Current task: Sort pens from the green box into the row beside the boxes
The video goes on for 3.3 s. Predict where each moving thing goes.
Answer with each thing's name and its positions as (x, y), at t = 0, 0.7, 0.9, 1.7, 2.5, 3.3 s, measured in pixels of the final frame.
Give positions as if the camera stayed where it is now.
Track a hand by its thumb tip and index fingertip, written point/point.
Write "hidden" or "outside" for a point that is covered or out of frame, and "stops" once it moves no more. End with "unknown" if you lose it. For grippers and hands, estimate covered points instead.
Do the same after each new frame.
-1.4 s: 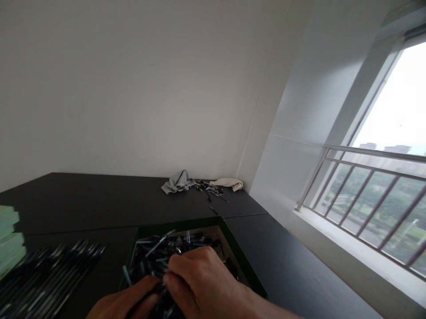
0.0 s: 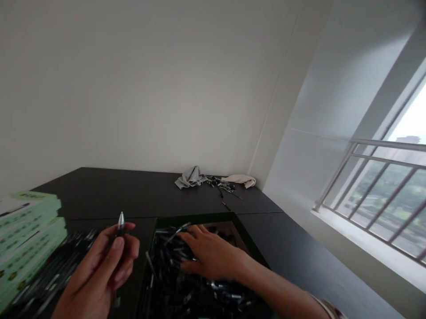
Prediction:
right hand: (180, 272)/(177, 239) (206, 248)/(206, 244) (172, 280)/(160, 243) (213, 261)/(210, 259) (177, 247)/(174, 247) (175, 253)/(170, 251)

